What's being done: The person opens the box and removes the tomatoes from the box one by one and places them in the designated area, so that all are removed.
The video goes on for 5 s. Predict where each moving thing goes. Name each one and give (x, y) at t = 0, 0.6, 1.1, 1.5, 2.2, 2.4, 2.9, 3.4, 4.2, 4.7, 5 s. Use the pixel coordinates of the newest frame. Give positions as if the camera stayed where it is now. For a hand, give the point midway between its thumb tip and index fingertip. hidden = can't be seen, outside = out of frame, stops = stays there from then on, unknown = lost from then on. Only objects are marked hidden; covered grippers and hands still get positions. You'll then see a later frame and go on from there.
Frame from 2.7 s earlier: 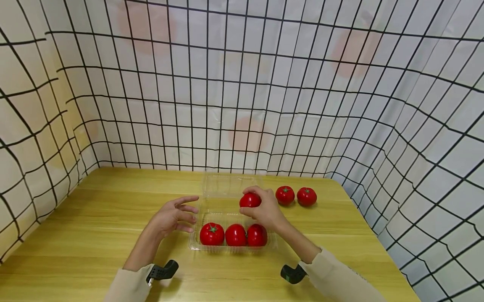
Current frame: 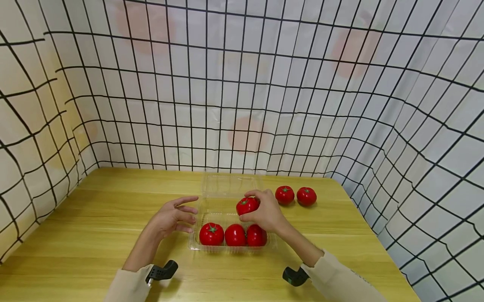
red tomato: (247, 207) (249, 206) (253, 203) (256, 201) (270, 198) (276, 198) (286, 199) (289, 204) (291, 209) stops
right hand: (246, 206) (247, 206) (250, 202) (255, 200) (269, 195) (274, 194) (285, 196) (288, 201) (290, 206) stops

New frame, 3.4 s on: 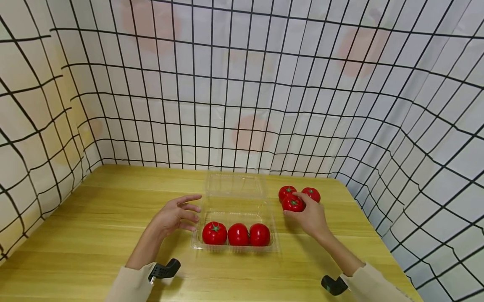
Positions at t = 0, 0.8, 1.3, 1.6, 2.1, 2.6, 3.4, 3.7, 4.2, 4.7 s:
right hand: (292, 201) (294, 206) (294, 208) (294, 208) (294, 207) (294, 206) (294, 207) (294, 206) (293, 203) (285, 192)

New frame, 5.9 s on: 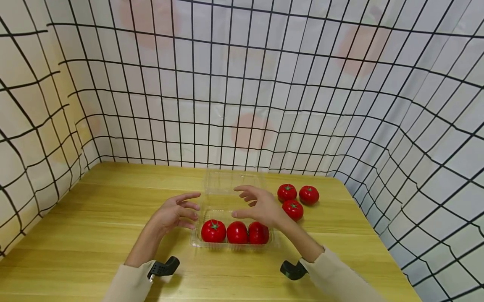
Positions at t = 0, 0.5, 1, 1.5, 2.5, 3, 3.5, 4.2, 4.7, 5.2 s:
red tomato: (213, 232) (213, 232) (213, 232) (213, 232) (213, 231) (212, 230) (213, 229) (216, 223) (220, 216) (223, 213)
right hand: (236, 201) (224, 209) (218, 219) (215, 225) (213, 228) (212, 228) (212, 227) (216, 219) (220, 213) (222, 210)

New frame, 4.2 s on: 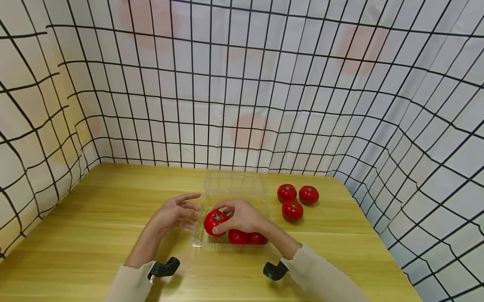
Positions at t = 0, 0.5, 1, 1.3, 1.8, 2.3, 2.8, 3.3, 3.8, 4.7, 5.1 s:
red tomato: (216, 223) (220, 217) (223, 214) (229, 210) (243, 206) (259, 200) (274, 199) (293, 198) (307, 199) (317, 206) (317, 210)
right hand: (216, 219) (220, 213) (222, 210) (227, 207) (243, 202) (258, 196) (274, 194) (292, 192) (307, 192) (317, 200) (318, 204)

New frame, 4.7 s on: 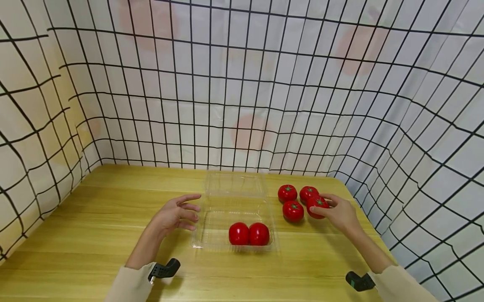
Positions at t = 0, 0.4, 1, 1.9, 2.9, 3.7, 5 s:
right hand: (318, 201) (318, 205) (319, 206) (321, 206) (320, 206) (321, 204) (306, 192)

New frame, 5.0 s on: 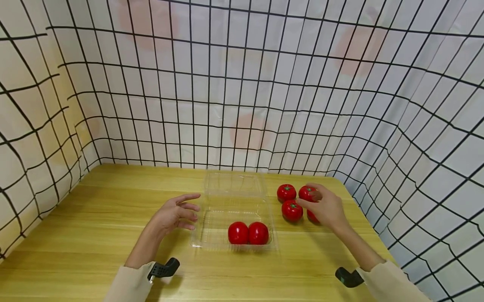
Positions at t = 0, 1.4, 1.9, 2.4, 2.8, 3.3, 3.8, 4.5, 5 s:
right hand: (305, 191) (260, 209) (247, 216) (243, 225) (242, 228) (237, 228) (232, 227) stops

